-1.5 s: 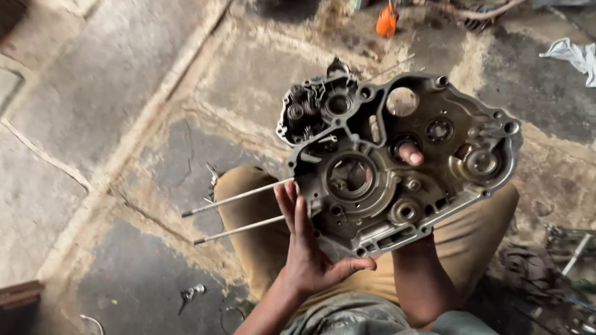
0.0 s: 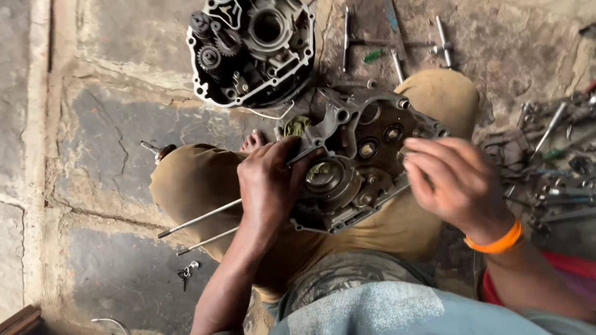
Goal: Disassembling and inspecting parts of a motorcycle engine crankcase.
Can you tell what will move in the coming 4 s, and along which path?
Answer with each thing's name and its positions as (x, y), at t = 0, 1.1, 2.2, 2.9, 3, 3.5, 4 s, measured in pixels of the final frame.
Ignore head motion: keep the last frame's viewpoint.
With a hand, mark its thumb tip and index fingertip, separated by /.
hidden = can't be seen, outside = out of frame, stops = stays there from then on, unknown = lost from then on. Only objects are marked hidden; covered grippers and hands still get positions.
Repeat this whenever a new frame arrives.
crankcase half with two long studs: (359, 163) (356, 153) (353, 156) (325, 144) (322, 140) (313, 141) (312, 156)
left hand: (312, 155)/(295, 138) (317, 159)/(299, 131) (313, 170)/(295, 138) (289, 123)/(274, 106) (287, 124)/(274, 99) (345, 154)/(350, 130) (324, 143)/(326, 136)
right hand: (414, 160)/(417, 156) (427, 163)/(425, 158) (406, 158)/(397, 145) (396, 109)/(394, 104) (385, 111)/(385, 104) (373, 121)/(377, 107) (364, 127)/(366, 116)

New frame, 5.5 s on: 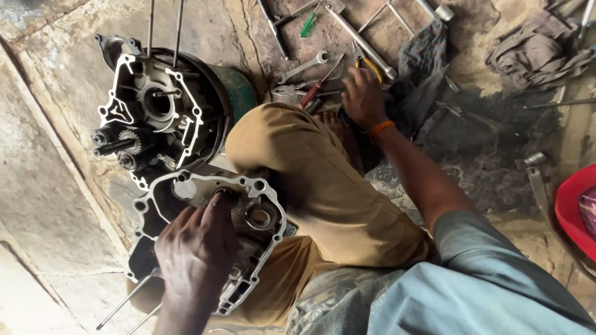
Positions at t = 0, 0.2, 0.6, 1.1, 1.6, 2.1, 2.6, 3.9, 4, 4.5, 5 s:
crankcase half with two long studs: (210, 237) (211, 236) (209, 234) (213, 230) (204, 224) (186, 206) hidden (198, 205) (201, 204) (181, 202) (232, 185)
crumpled grey-brown rag: (533, 51) (533, 51) (533, 51) (533, 51) (533, 51) (533, 51) (522, 36) (563, 80) stops
left hand: (223, 202)/(223, 198) (222, 196)/(224, 195) (230, 211)/(225, 188) (223, 194)/(236, 187) (220, 202)/(219, 192) (197, 200)/(196, 185) unknown
right hand: (344, 93)/(346, 79) (327, 93)/(319, 78) (326, 106)/(333, 100) (340, 113)/(343, 111) (361, 111)/(363, 108) (411, 77)/(419, 70) (553, 58)/(552, 55) (421, 86)/(418, 75) (418, 83)/(414, 69) (234, 153)/(222, 157) (310, 126)/(279, 125)

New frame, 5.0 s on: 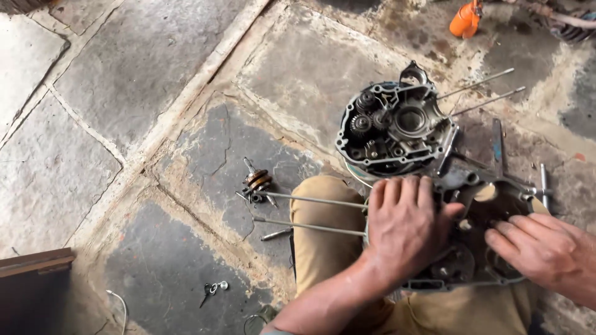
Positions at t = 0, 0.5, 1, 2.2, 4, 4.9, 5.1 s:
crankcase half with two long studs: (452, 233) (458, 226) (469, 240) (479, 240) (526, 274) (524, 255) (518, 250)
left hand: (461, 208)/(426, 182) (461, 209)/(425, 189) (473, 215)/(438, 182) (468, 208)/(433, 178) (407, 246)/(399, 230) (491, 235)/(458, 228) (492, 246)/(458, 235)
right hand: (515, 251)/(493, 230) (510, 227)/(516, 231) (523, 243)/(524, 226) (579, 254)/(593, 245) outside (494, 303)/(526, 312) (482, 299)/(503, 303)

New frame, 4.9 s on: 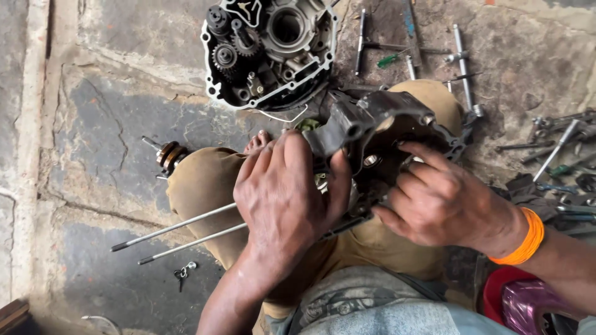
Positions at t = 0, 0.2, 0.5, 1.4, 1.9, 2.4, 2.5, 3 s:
crankcase half with two long studs: (372, 158) (364, 156) (359, 159) (377, 157) (388, 160) (398, 167) (401, 169) (404, 163)
left hand: (337, 150)/(304, 155) (338, 163)/(305, 165) (343, 181)/(308, 178) (358, 184)/(321, 174) (381, 189)/(333, 191) (392, 192)/(344, 192) (394, 198)/(347, 199) (391, 189)/(346, 189)
right hand: (377, 211)/(407, 206) (363, 213)/(385, 207) (398, 208)/(404, 230) (420, 167)/(419, 166) (403, 183)/(404, 181) (459, 196)/(436, 217) (442, 194)/(426, 205) (404, 215)/(412, 216)

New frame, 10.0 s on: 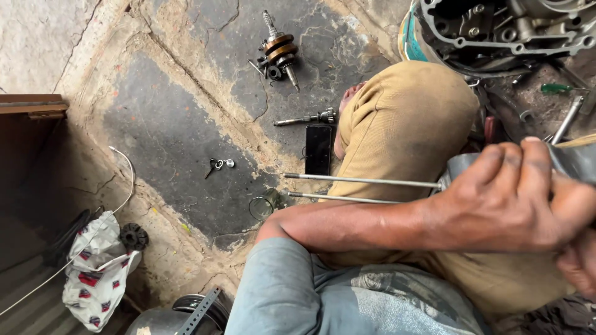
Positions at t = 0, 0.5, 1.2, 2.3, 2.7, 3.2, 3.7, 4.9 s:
crankcase half with two long studs: (521, 172) (529, 173) outside outside outside (530, 152) outside (585, 145)
left hand: (568, 174)/(542, 179) (573, 168)/(552, 180) outside/(555, 172) outside outside (439, 176)/(431, 119) (539, 228)/(575, 142) (505, 230)/(526, 205)

